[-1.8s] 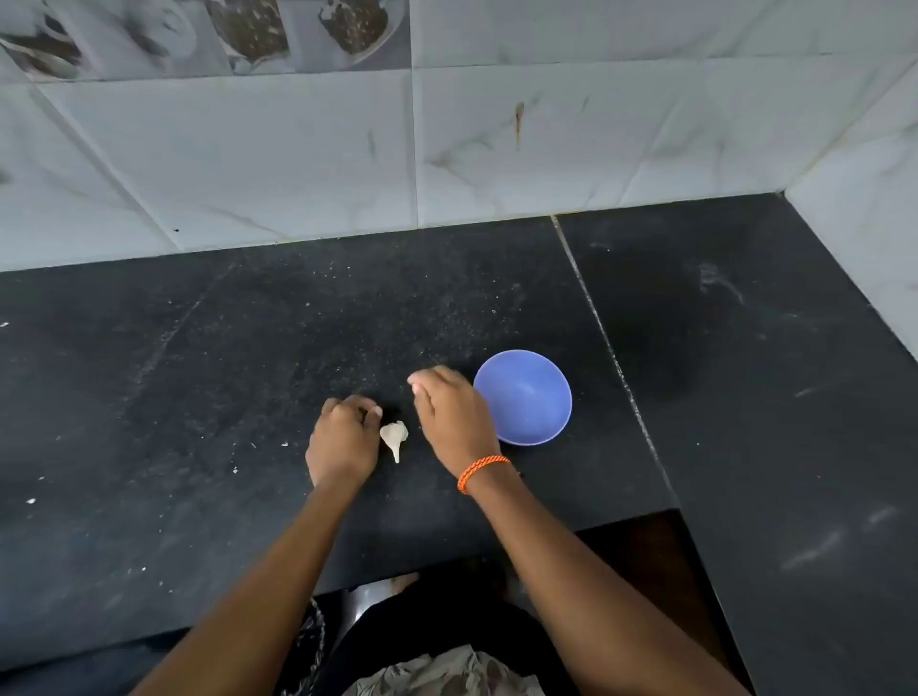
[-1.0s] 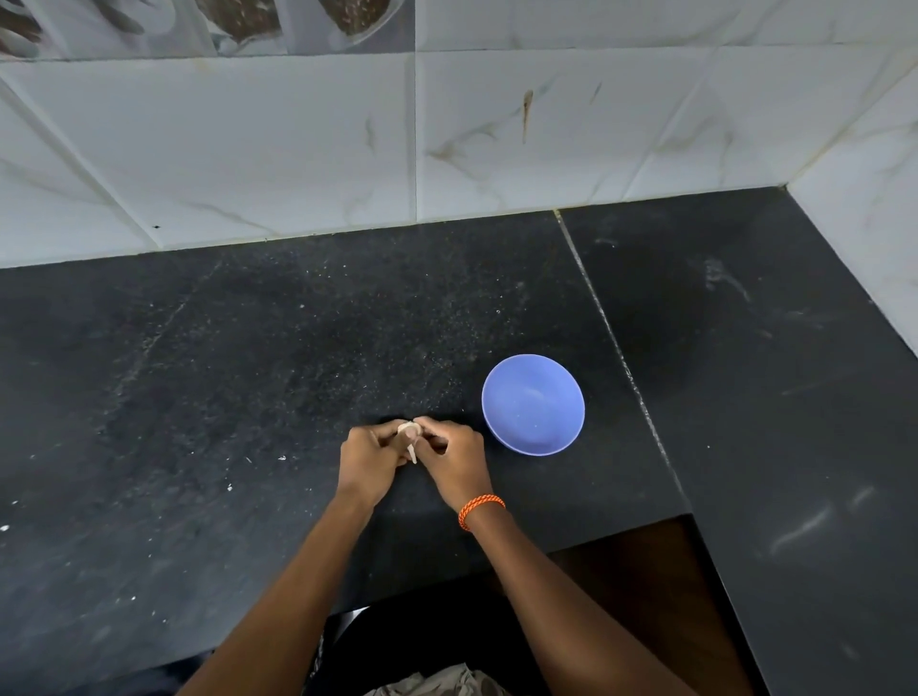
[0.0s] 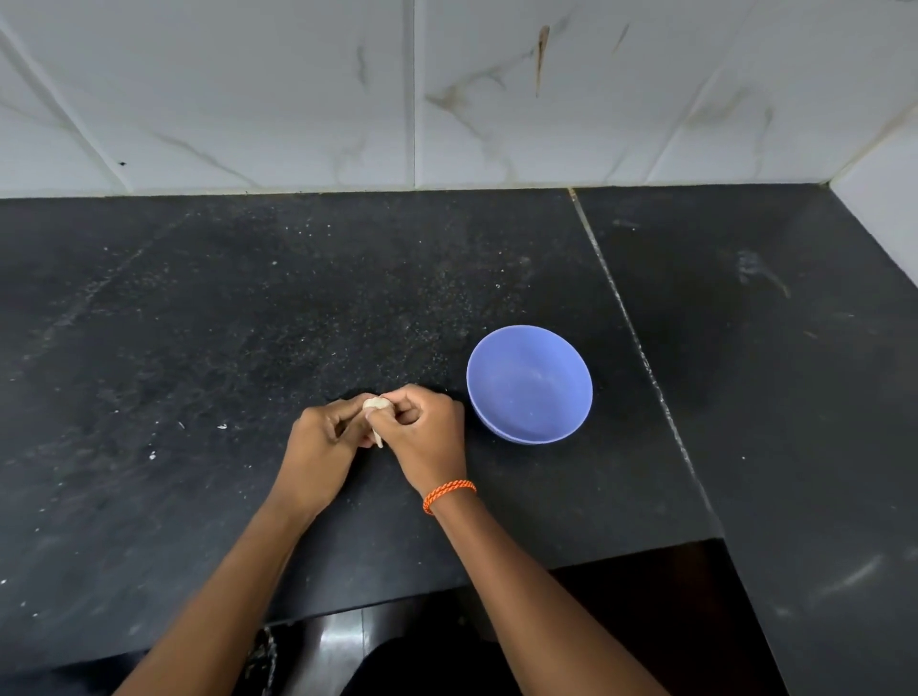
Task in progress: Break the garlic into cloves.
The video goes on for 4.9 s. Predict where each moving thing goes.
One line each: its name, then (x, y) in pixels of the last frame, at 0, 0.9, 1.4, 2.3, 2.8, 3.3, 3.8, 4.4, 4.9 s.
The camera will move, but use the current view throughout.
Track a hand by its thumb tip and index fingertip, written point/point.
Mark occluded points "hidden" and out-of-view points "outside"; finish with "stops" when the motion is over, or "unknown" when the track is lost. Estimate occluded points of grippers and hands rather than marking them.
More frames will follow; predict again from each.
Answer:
white garlic bulb: (377, 410) (373, 427) (388, 417) (382, 404) (386, 409) (392, 410) stops
left hand: (370, 411)/(394, 412) (375, 404)/(391, 422) (381, 406)/(386, 397) (364, 401)/(370, 391) (363, 391)/(380, 395) (378, 402)/(378, 431) (386, 403)/(383, 432) (375, 392)/(383, 416) (381, 399)/(389, 415)
right hand: (378, 412)/(381, 416) (371, 410)/(377, 422) (383, 420)/(383, 388) (388, 401)/(377, 383) (385, 410)/(377, 382) (411, 389)/(391, 393) (411, 375)/(390, 410) (403, 394)/(397, 377) (417, 382)/(397, 405)

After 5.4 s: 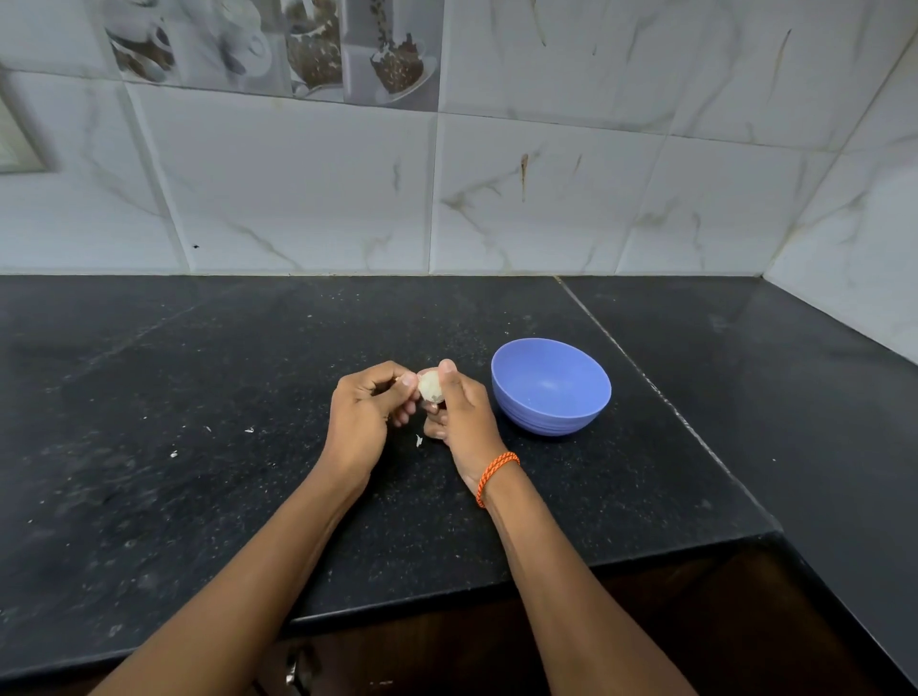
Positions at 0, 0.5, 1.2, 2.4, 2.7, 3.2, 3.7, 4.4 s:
white garlic bulb: (430, 386) (428, 392) (418, 387) (411, 388) (425, 393) (424, 393) (433, 389) (435, 384)
left hand: (408, 379)/(421, 398) (409, 384)/(414, 402) (404, 381)/(416, 398) (403, 381)/(411, 400) (416, 389)/(428, 402) (415, 390)/(426, 402) (406, 407)/(422, 388) (416, 387)/(418, 409)
right hand: (444, 361)/(414, 385) (435, 370)/(415, 385) (430, 378)/(411, 396) (419, 376)/(403, 390) (434, 385)/(414, 393) (439, 386)/(408, 389) (438, 378)/(427, 367) (431, 383)/(430, 365)

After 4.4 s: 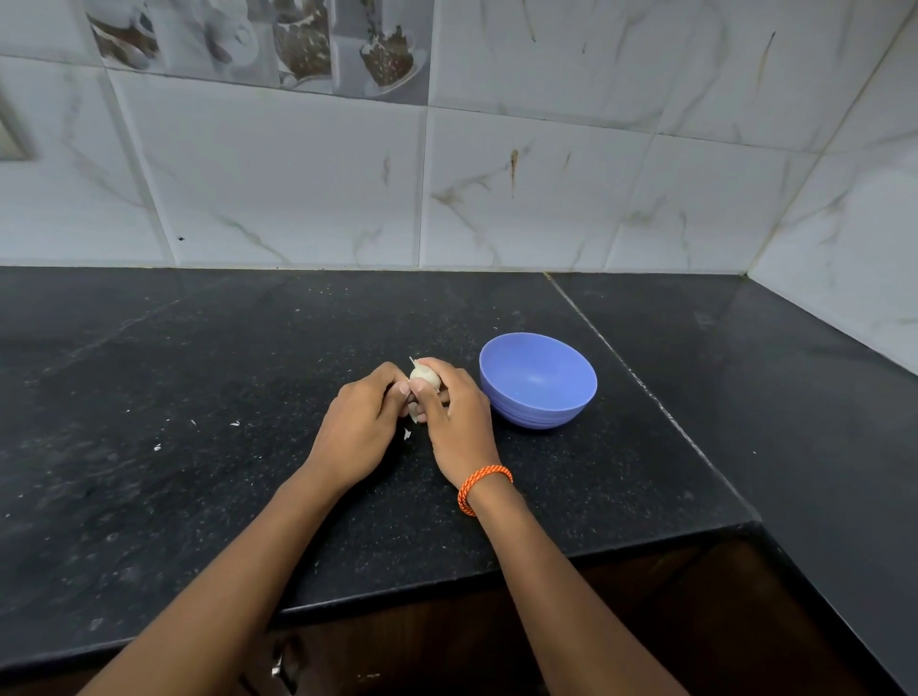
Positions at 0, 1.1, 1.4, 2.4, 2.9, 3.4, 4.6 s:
white garlic bulb: (423, 377) (383, 354) (392, 357) (408, 368) (412, 367) (414, 406) (419, 385)
left hand: (404, 380)/(407, 402) (356, 357)/(369, 378) (365, 363)/(379, 382) (405, 362)/(420, 360) (403, 363)/(418, 363) (390, 364)/(387, 378) (418, 381)/(429, 372)
right hand: (419, 376)/(419, 359) (407, 429)/(418, 389) (418, 374)/(413, 356) (423, 368)/(411, 352) (412, 371)/(412, 347) (428, 409)/(411, 392) (418, 383)/(423, 372)

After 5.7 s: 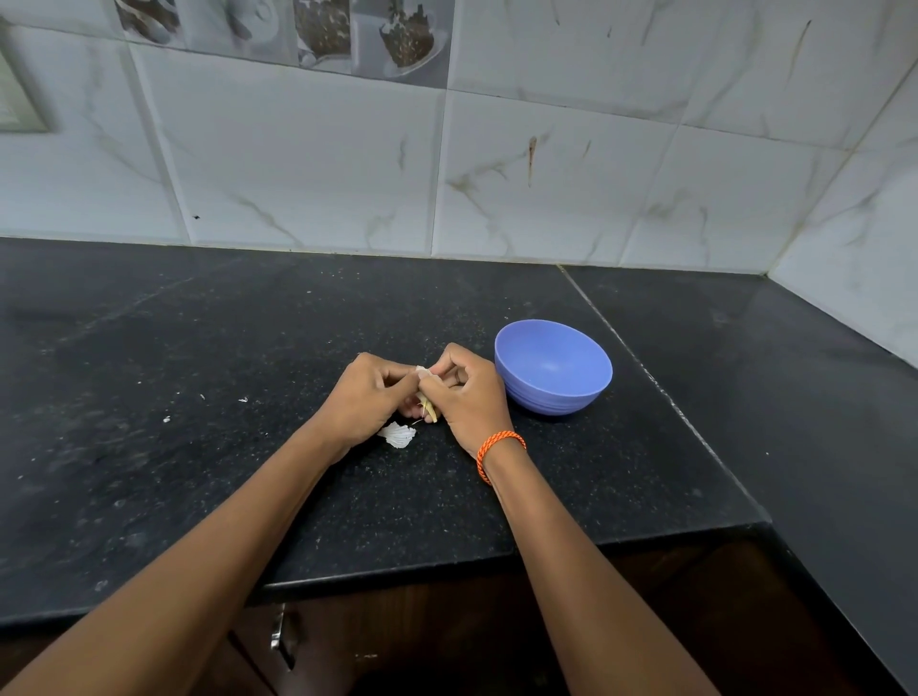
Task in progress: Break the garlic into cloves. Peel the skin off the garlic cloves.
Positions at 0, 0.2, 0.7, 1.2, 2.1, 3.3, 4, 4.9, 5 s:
white garlic bulb: (425, 386) (424, 387) (422, 384) (421, 385) (416, 368) (397, 366) (396, 373) (378, 372) (380, 374)
yellow garlic clove: hidden hidden hidden hidden (447, 370) (426, 378) (434, 364) (417, 344) (421, 357)
left hand: (426, 372)/(438, 397) (424, 373)/(435, 400) (423, 371)/(437, 387) (419, 366)/(429, 393) (409, 364)/(426, 356) (397, 363)/(408, 357) (426, 360)/(420, 379) (402, 351)/(393, 372) (405, 356)/(398, 381)
right hand: (424, 378)/(436, 387) (424, 378)/(434, 386) (420, 378)/(429, 378) (438, 379)/(433, 382) (444, 371)/(432, 362) (437, 377)/(430, 372) (443, 365)/(444, 359) (441, 382)/(428, 379) (429, 392)/(415, 393)

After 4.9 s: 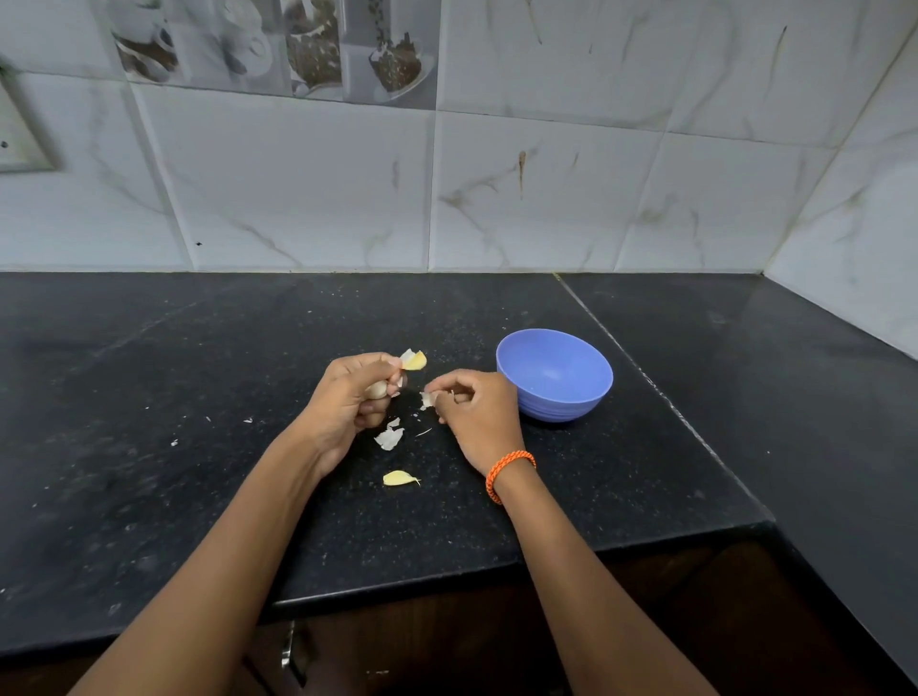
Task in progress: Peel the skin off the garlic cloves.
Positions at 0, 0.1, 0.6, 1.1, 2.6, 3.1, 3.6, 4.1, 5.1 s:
white garlic bulb: (379, 389) (381, 391) (378, 381) (404, 361) (408, 369) (422, 375) (421, 384) (418, 381) (429, 379)
yellow garlic clove: (415, 360) (420, 372) (429, 392) (428, 416) stops
left hand: (401, 367)/(393, 388) (404, 372)/(398, 396) (411, 367)/(413, 379) (404, 361)/(416, 342) (405, 366)/(412, 358) (423, 380)/(424, 365) (428, 383)/(424, 386) (420, 380)/(419, 381) (415, 389)/(423, 380)
right hand: (441, 395)/(428, 393) (430, 406)/(416, 407) (439, 377)/(431, 373) (425, 364)/(417, 354) (441, 387)/(432, 388) (434, 373)/(431, 357) (441, 376)/(425, 374) (436, 376)/(426, 374) (442, 375)/(435, 362)

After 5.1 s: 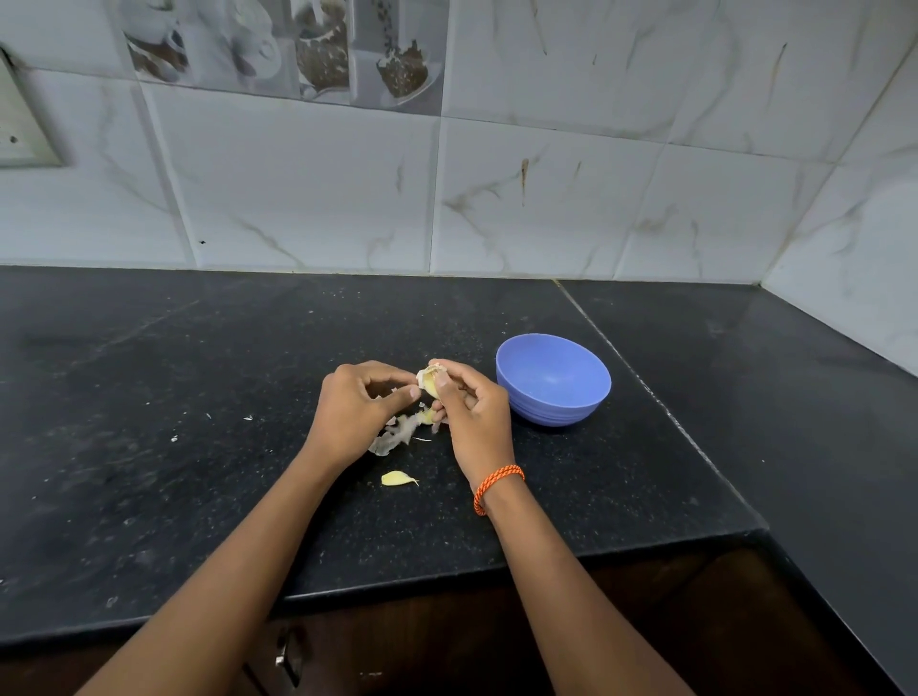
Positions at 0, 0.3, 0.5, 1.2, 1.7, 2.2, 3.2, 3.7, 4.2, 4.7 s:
white garlic bulb: (429, 380) (425, 378) (423, 378) (426, 386) (402, 360) (432, 366) (433, 379) (407, 360) (383, 357) (426, 369)
left hand: (415, 389)/(422, 381) (431, 385)/(433, 379) (424, 379)/(429, 387) (425, 380)/(433, 393) (399, 352)/(408, 360) (413, 364)/(424, 367) (430, 382)/(447, 377) (396, 356)/(423, 362) (380, 353)/(405, 362) (418, 368)/(435, 376)
right hand: (442, 376)/(435, 363) (436, 384)/(431, 371) (437, 377)/(428, 368) (448, 377)/(430, 370) (443, 386)/(431, 389) (461, 371)/(453, 366) (453, 368)/(451, 365) (429, 377)/(426, 382) (418, 400)/(410, 397) (434, 372)/(434, 362)

